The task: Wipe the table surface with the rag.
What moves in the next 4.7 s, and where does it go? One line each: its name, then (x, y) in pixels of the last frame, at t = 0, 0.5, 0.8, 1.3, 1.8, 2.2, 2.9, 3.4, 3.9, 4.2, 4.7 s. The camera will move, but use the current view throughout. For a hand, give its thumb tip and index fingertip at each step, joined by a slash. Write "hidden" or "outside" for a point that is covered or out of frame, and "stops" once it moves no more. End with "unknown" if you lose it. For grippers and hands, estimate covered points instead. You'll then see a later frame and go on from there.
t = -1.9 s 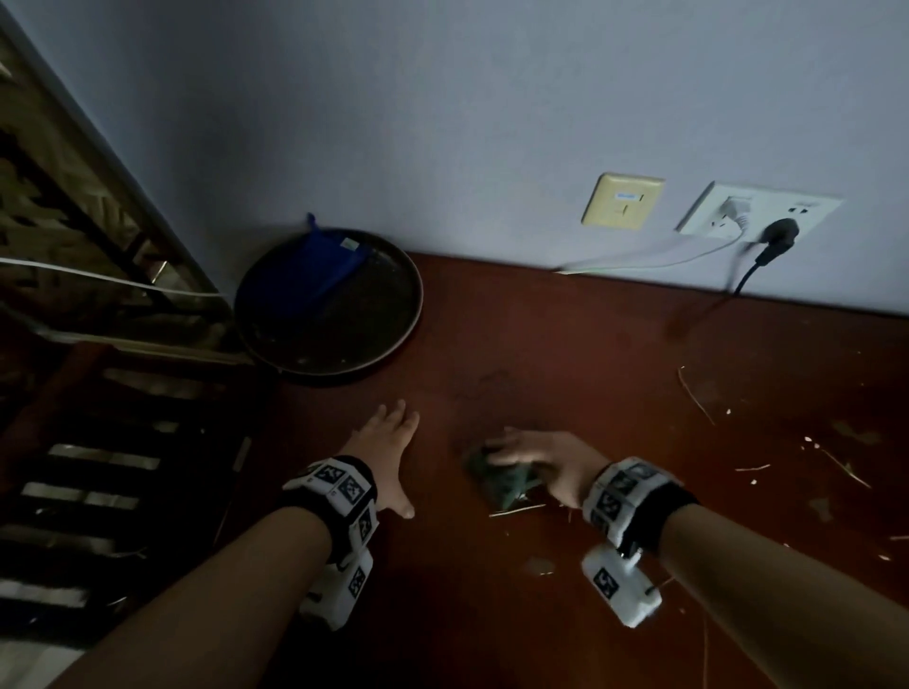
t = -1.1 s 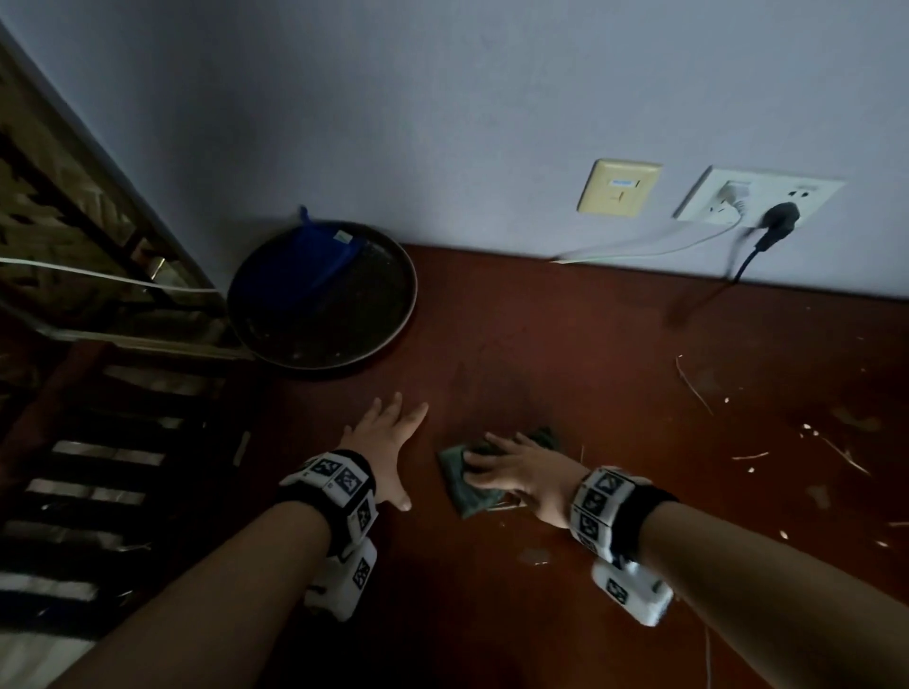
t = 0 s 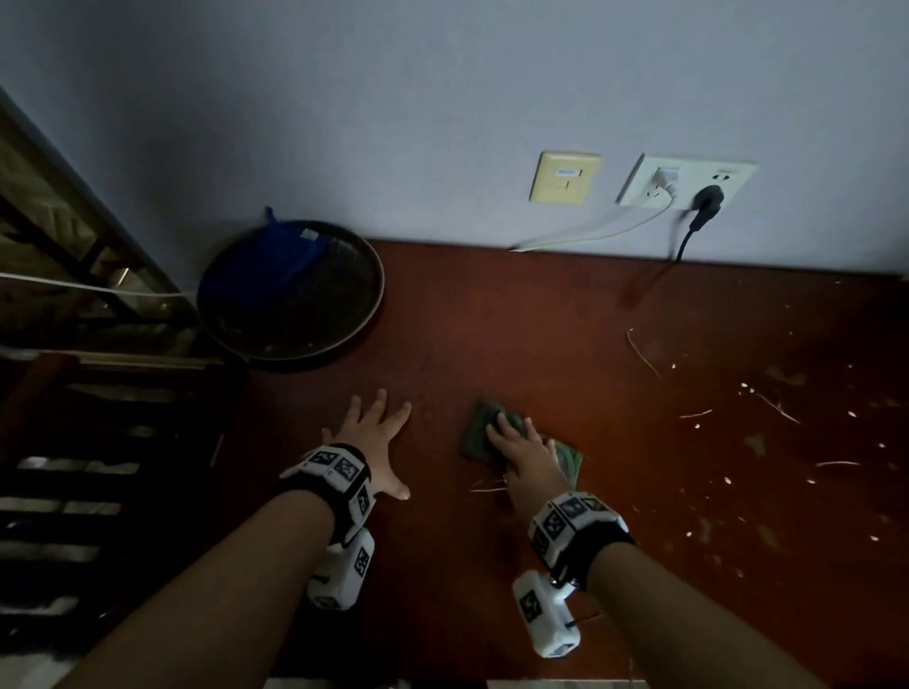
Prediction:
dark green rag: (508, 439) (512, 380) (441, 407) (489, 470) (565, 428) (488, 501) (501, 423) (415, 544) (408, 479) (416, 619) (550, 489)
left hand: (403, 501)/(406, 404) (383, 527)/(385, 418) (383, 527)/(368, 413) (380, 529)/(377, 417) (378, 529)/(398, 422) (385, 563)/(404, 448) (366, 583)/(400, 457) (365, 596)/(375, 457) (305, 554)/(316, 459) (355, 567)/(364, 499) (398, 637)/(394, 512)
right hand: (519, 465)/(487, 422) (538, 399)/(511, 361) (460, 428)/(423, 392) (516, 468)/(470, 451) (552, 446)/(558, 406) (491, 533)/(470, 474) (493, 445)/(493, 402) (447, 564)/(392, 537) (415, 514)/(373, 466) (467, 615)/(396, 605) (582, 513)/(556, 463)

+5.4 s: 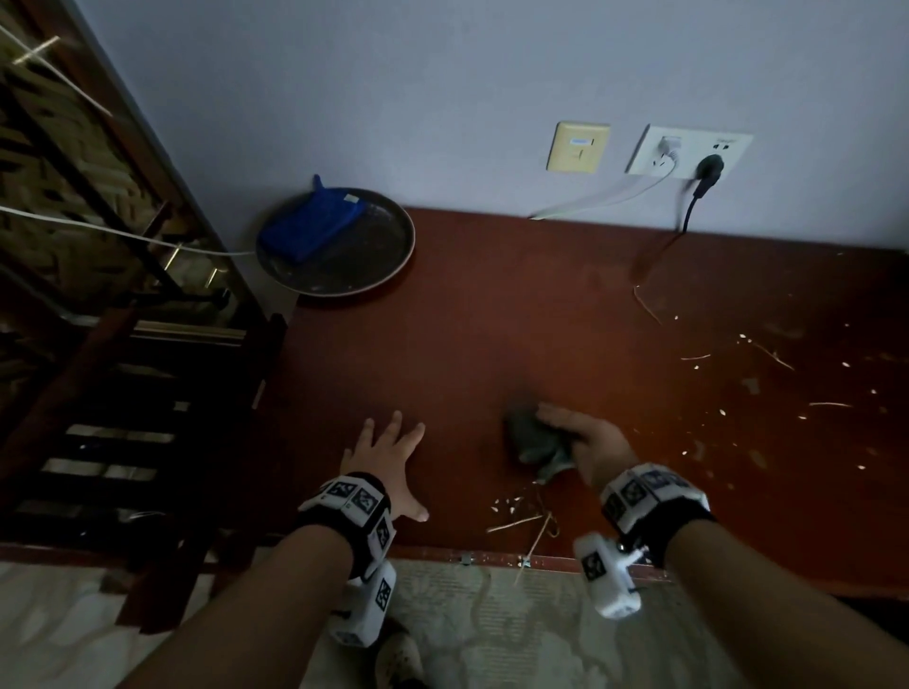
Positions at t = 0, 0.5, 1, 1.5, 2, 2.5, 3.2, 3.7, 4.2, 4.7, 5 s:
dark green rag: (538, 440) (500, 461) (524, 572) (543, 430) (540, 565) (499, 455) (504, 386) (502, 386) (536, 283) (627, 240) (667, 239)
left hand: (423, 517)/(420, 422) (413, 523)/(418, 430) (422, 561)/(432, 454) (430, 522)/(436, 454) (439, 525)/(448, 460) (434, 471)/(442, 412) (441, 422)/(456, 380) (453, 412)/(460, 353) (511, 338)/(502, 280) (551, 328)/(549, 277) (552, 328)/(551, 275)
right hand: (557, 442)/(534, 418) (512, 487)/(468, 444) (554, 568)/(505, 554) (546, 467)/(530, 412) (583, 565)/(532, 548) (511, 493)/(476, 438) (534, 395)/(508, 373) (492, 420)/(476, 379) (524, 306)/(512, 276) (626, 256)/(619, 233) (659, 256)/(658, 235)

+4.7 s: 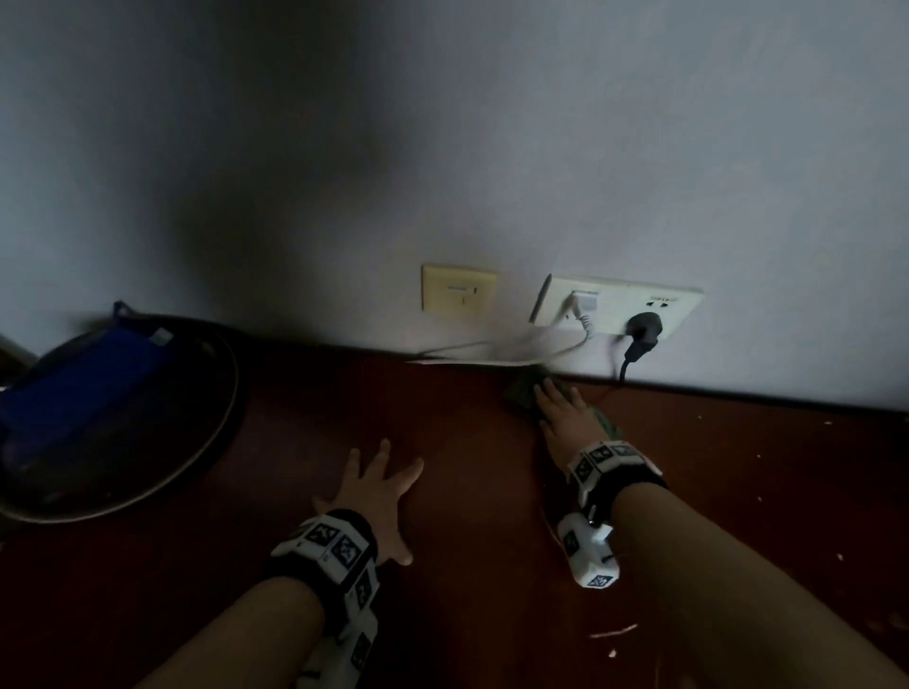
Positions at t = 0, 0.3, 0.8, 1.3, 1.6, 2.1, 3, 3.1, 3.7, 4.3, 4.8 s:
dark green rag: (543, 396) (597, 397) (531, 475) (576, 398) (479, 445) (592, 419) (478, 554) (500, 545) (585, 446) (469, 594) (611, 448)
left hand: (403, 567)/(422, 462) (405, 568)/(425, 461) (411, 569)/(421, 461) (410, 570)/(422, 462) (411, 569)/(421, 462) (410, 570)/(421, 461) (407, 580)/(411, 470) (397, 595)/(409, 474) (397, 594)/(412, 473) (384, 616)/(395, 495) (430, 613)/(400, 493)
right hand: (539, 422)/(535, 383) (585, 423)/(587, 387) (546, 475)/(531, 472) (542, 423)/(562, 384) (489, 471)/(448, 443) (623, 424)/(590, 391) (531, 553)/(458, 544) (533, 527)/(478, 513) (560, 465)/(572, 425) (471, 622)/(415, 627) (634, 463)/(609, 428)

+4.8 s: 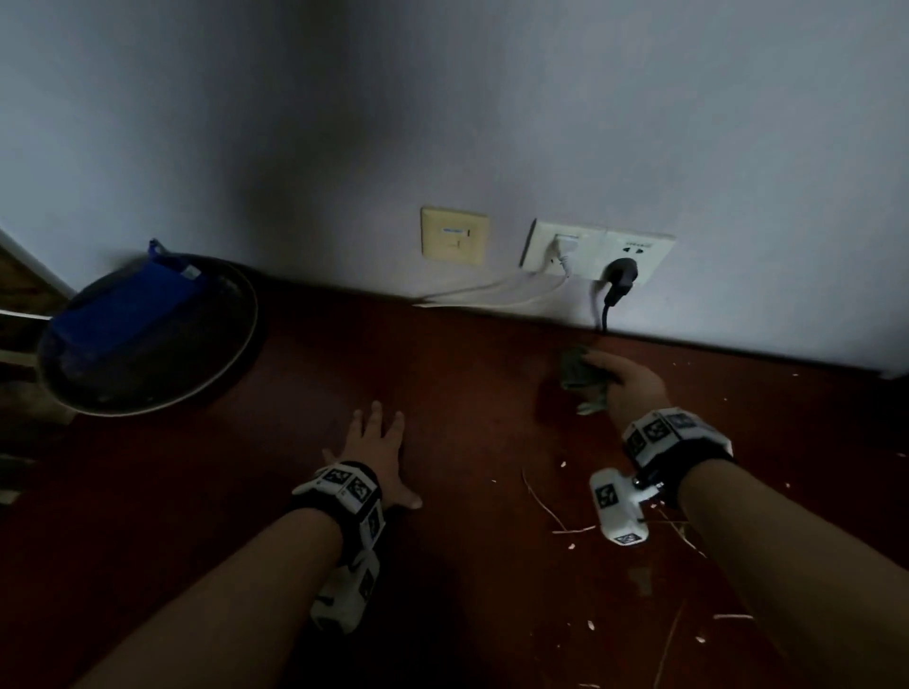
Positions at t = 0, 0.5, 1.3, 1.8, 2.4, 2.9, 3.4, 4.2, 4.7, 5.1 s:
dark green rag: (585, 379) (589, 441) (584, 378) (453, 432) (571, 446) (570, 494) (507, 518) (420, 545) (535, 507) (578, 515)
left hand: (418, 508)/(397, 414) (416, 508)/(400, 413) (418, 506)/(402, 416) (396, 502)/(386, 414) (396, 557)/(400, 460) (396, 568)/(398, 467) (381, 593)/(391, 489) (362, 611)/(355, 506) (369, 635)/(358, 512) (368, 632)/(358, 511)
right hand: (604, 393)/(584, 362) (542, 447)/(574, 417) (566, 397)/(581, 365) (464, 459)/(429, 430) (585, 464)/(555, 434) (535, 504)/(562, 463) (543, 523)/(502, 496) (433, 576)/(383, 542) (563, 511)/(527, 482) (541, 539)/(569, 492)

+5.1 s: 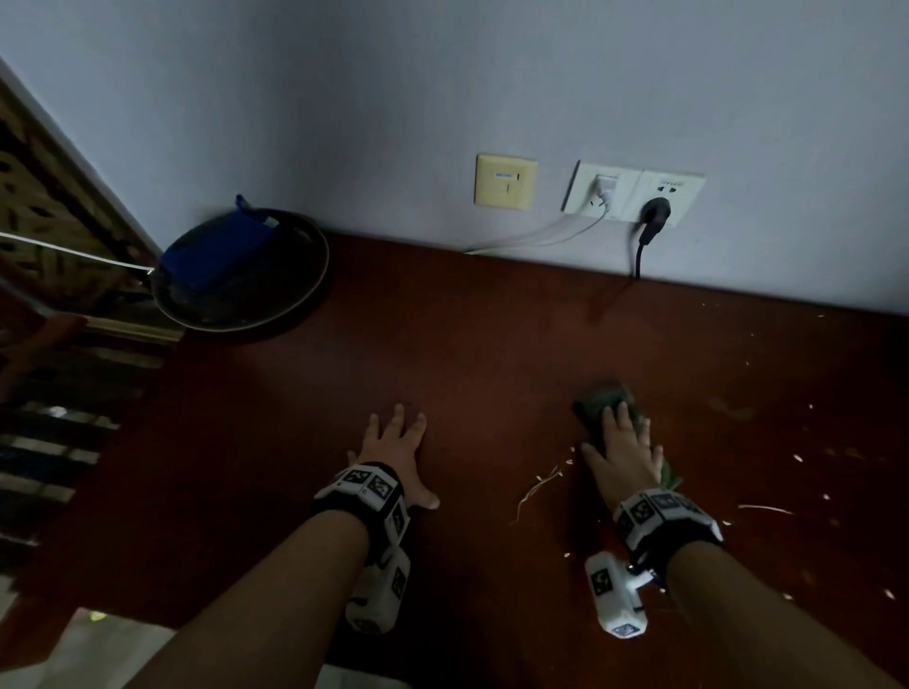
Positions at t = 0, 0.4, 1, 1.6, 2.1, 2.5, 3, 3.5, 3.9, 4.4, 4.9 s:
dark green rag: (615, 423) (506, 464) (594, 451) (505, 487) (478, 452) (442, 557) (601, 523) (476, 579) (583, 528) (446, 582) outside
left hand: (434, 507)/(421, 416) (434, 505)/(421, 422) (427, 515)/(419, 443) (385, 545)/(397, 470) (358, 563)/(339, 486) (384, 595)/(379, 508) (395, 604)/(400, 509) (379, 607)/(378, 521) (377, 608)/(379, 522) (349, 592)/(367, 521) (381, 652)/(406, 571)
right hand: (582, 443)/(606, 407) (506, 493)/(488, 446) (591, 481)/(585, 426) (525, 484)/(503, 471) (488, 480)/(465, 433) (484, 571)/(430, 548) (595, 564)/(586, 499) (495, 620)/(458, 570) (602, 576)/(588, 512) (470, 613)/(415, 565) outside

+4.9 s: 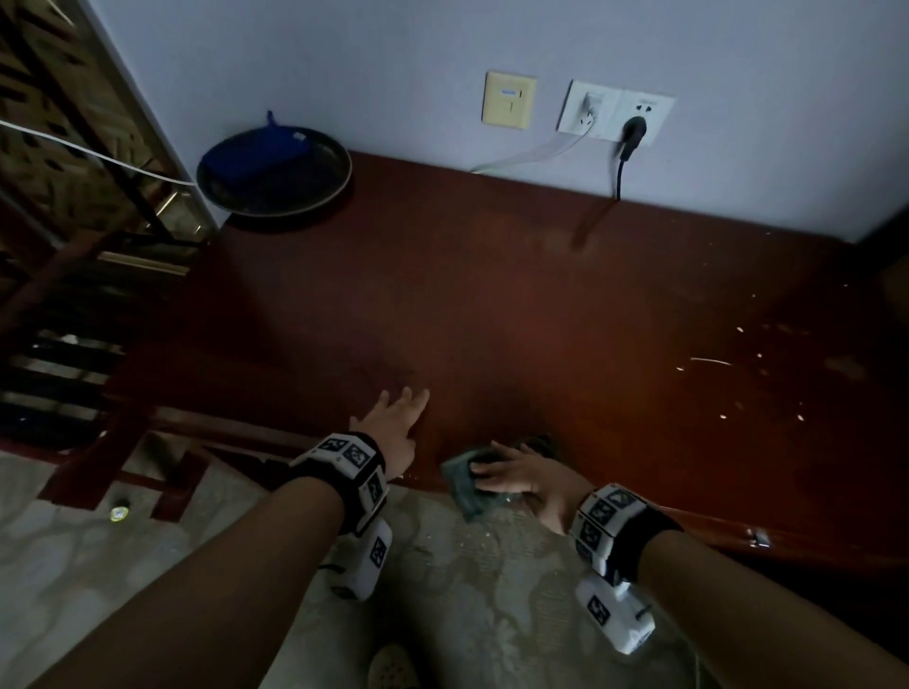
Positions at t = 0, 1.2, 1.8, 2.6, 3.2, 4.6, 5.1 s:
dark green rag: (486, 477) (451, 357) (556, 381) (450, 400) (497, 410) (533, 397) (579, 291)
left hand: (407, 440)/(425, 388) (375, 394)/(380, 335) (426, 411)/(429, 371) (344, 402)/(368, 375) (381, 402)/(404, 365) (494, 345)/(508, 310) (547, 291)/(547, 260)
right hand: (505, 495)/(473, 470) (463, 381)/(433, 340) (579, 393)/(553, 372) (442, 428)/(430, 374) (512, 410)/(495, 397) (559, 413)/(512, 389) (597, 295)/(566, 277)

